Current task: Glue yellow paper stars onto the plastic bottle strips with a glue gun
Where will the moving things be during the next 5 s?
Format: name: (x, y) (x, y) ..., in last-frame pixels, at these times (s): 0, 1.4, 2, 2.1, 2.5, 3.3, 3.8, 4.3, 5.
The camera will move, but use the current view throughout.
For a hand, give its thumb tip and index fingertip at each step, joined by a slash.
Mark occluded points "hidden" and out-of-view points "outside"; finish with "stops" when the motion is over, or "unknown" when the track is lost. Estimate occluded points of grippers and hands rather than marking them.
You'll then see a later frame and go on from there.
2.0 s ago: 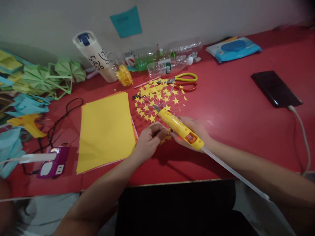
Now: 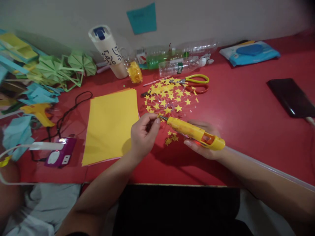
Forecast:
yellow hot glue gun: (194, 133) (200, 135) (187, 122) (185, 122) (184, 122) (185, 117) (198, 137) (193, 133) (216, 109)
cut plastic bottle decorated with stars: (169, 100) (169, 100) (167, 101) (167, 101) (165, 100) stops
yellow paper star: (159, 117) (180, 136) (173, 123) (172, 123) (171, 121) stops
left hand: (158, 120)/(160, 123) (178, 137)/(175, 142) (167, 121)/(168, 117) (168, 122)/(168, 117) (166, 121)/(168, 120) (167, 118)/(168, 120) (168, 117)/(169, 121) (169, 117)/(170, 120) (166, 120)/(169, 119)
right hand: (180, 139)/(190, 144) (182, 134)/(184, 136) (174, 123)/(179, 124) (172, 122)/(179, 124) (174, 120)/(177, 123) (175, 119)/(178, 120) (183, 130)/(183, 136) (178, 128)/(180, 135) (190, 117)/(194, 122)

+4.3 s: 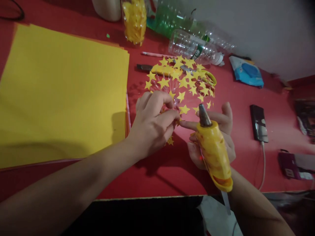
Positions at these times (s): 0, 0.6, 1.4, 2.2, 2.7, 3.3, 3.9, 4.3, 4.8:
yellow hot glue gun: (214, 151) (256, 130) (251, 105) (226, 109) (229, 108) (253, 122) (234, 134) (227, 138) (215, 142)
cut plastic bottle decorated with stars: (178, 89) (181, 89) (184, 92) (183, 85) (186, 87) stops
yellow paper star: hidden hidden hidden hidden hidden hidden (161, 133) (160, 127) (172, 133)
left hand: (176, 117)/(175, 121) (171, 120)/(177, 119) (154, 92)/(150, 62) (156, 59)/(157, 64) (151, 58)/(147, 56) (173, 136)/(172, 138) (159, 131)/(162, 133) (158, 130)/(160, 133) (178, 136)/(173, 139)
right hand: (191, 138)/(189, 146) (212, 127)/(211, 134) (229, 106)/(219, 102) (209, 112)/(208, 107) (211, 111)/(211, 108) (230, 118)/(225, 120) (213, 132)/(218, 134) (205, 134)/(212, 137) (196, 141)/(202, 143)

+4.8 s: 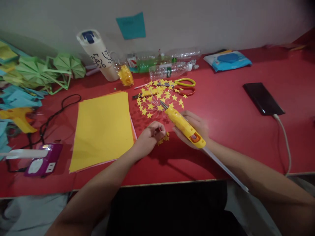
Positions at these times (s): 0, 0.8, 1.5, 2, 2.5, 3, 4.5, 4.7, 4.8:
yellow hot glue gun: (184, 127) (180, 133) (179, 130) (178, 132) (178, 132) (177, 132) (184, 118) (176, 119) (171, 119)
yellow paper star: (160, 130) (167, 131) (149, 116) (148, 117) (148, 117) (149, 116) (171, 119) (169, 119) (167, 119)
left hand: (165, 131)/(163, 134) (171, 135)/(167, 135) (150, 120)/(150, 122) (149, 119)/(150, 122) (149, 120)/(150, 122) (148, 119)/(150, 124) (154, 125)/(156, 119) (157, 125)/(158, 116) (159, 126)/(160, 116)
right hand: (172, 129)/(176, 130) (168, 133)/(174, 136) (168, 136)/(171, 136) (166, 137)/(174, 139) (167, 137)/(176, 140) (167, 137)/(174, 140) (170, 121)/(171, 122) (166, 121)/(168, 122) (161, 121)/(166, 122)

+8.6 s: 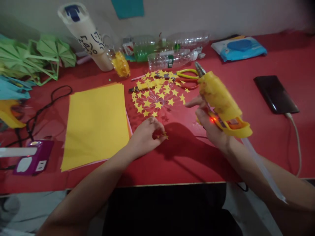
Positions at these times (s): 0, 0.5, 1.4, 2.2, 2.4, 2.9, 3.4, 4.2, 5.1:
yellow hot glue gun: (222, 102) (204, 113) (178, 134) (187, 128) (183, 133) stops
yellow paper star: hidden hidden hidden (147, 117) (147, 116) (146, 114) (147, 115) (146, 115) (167, 134)
left hand: (164, 135)/(163, 133) (163, 133)/(163, 134) (166, 129)/(159, 127) (149, 122)/(150, 126) (144, 118)/(146, 120) (144, 117)/(145, 122) (145, 119)/(147, 123) (145, 118)/(148, 124) (167, 133)/(160, 141)
right hand: (195, 108)/(191, 110) (185, 117)/(185, 119) (172, 132)/(179, 135) (171, 138)/(175, 134) (169, 142)/(175, 140) (170, 142)/(178, 143) (169, 141)/(177, 142) (170, 140)/(179, 142) (171, 132)/(170, 133)

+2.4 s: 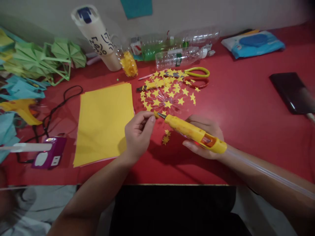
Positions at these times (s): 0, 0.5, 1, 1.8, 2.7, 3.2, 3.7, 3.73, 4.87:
yellow hot glue gun: (193, 133) (193, 134) (192, 134) (192, 133) (193, 132) (202, 114) (189, 116) (189, 116) hidden
yellow paper star: (156, 115) (156, 113) (156, 114) (155, 114) (176, 134) hidden hidden hidden (178, 120)
left hand: (154, 117)/(155, 119) (153, 116)/(154, 122) (154, 118)/(156, 122) (154, 118)/(157, 123) (176, 133)/(169, 141) (171, 132)/(172, 116) (177, 135)/(178, 113) (177, 135)/(178, 113) (175, 133)/(178, 115)
right hand: (180, 141)/(185, 140) (179, 142)/(188, 143) (179, 141)/(187, 142) (179, 140)/(189, 142) (180, 132)/(180, 133) (185, 118)/(187, 120) (177, 117)/(181, 117) (176, 117)/(180, 117) unknown

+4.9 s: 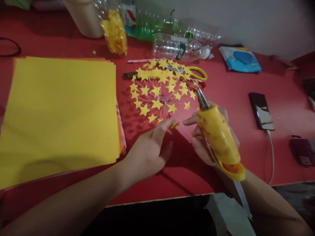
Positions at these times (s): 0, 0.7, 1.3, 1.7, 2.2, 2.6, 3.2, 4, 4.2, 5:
yellow hot glue gun: hidden (204, 150) (225, 132) (238, 120) (226, 108) (217, 121) (237, 122) (230, 128) (227, 129) (216, 138)
cut plastic bottle decorated with stars: (164, 92) (165, 92) (165, 92) (166, 93) (168, 92) (169, 93) (183, 96) stops
yellow paper star: (175, 125) (173, 122) (172, 119) (172, 121) (170, 119) hidden hidden hidden hidden hidden
yellow paper star: hidden hidden hidden hidden hidden hidden (165, 142) (159, 136) (160, 132) (169, 140)
left hand: (170, 141)/(175, 119) (169, 141)/(173, 119) (168, 140)/(171, 118) (162, 139)/(169, 117) (136, 98)/(129, 82) (140, 78)/(134, 71) (166, 143)/(168, 143) (157, 140)/(161, 135) (157, 135)/(161, 133) (170, 139)/(165, 140)

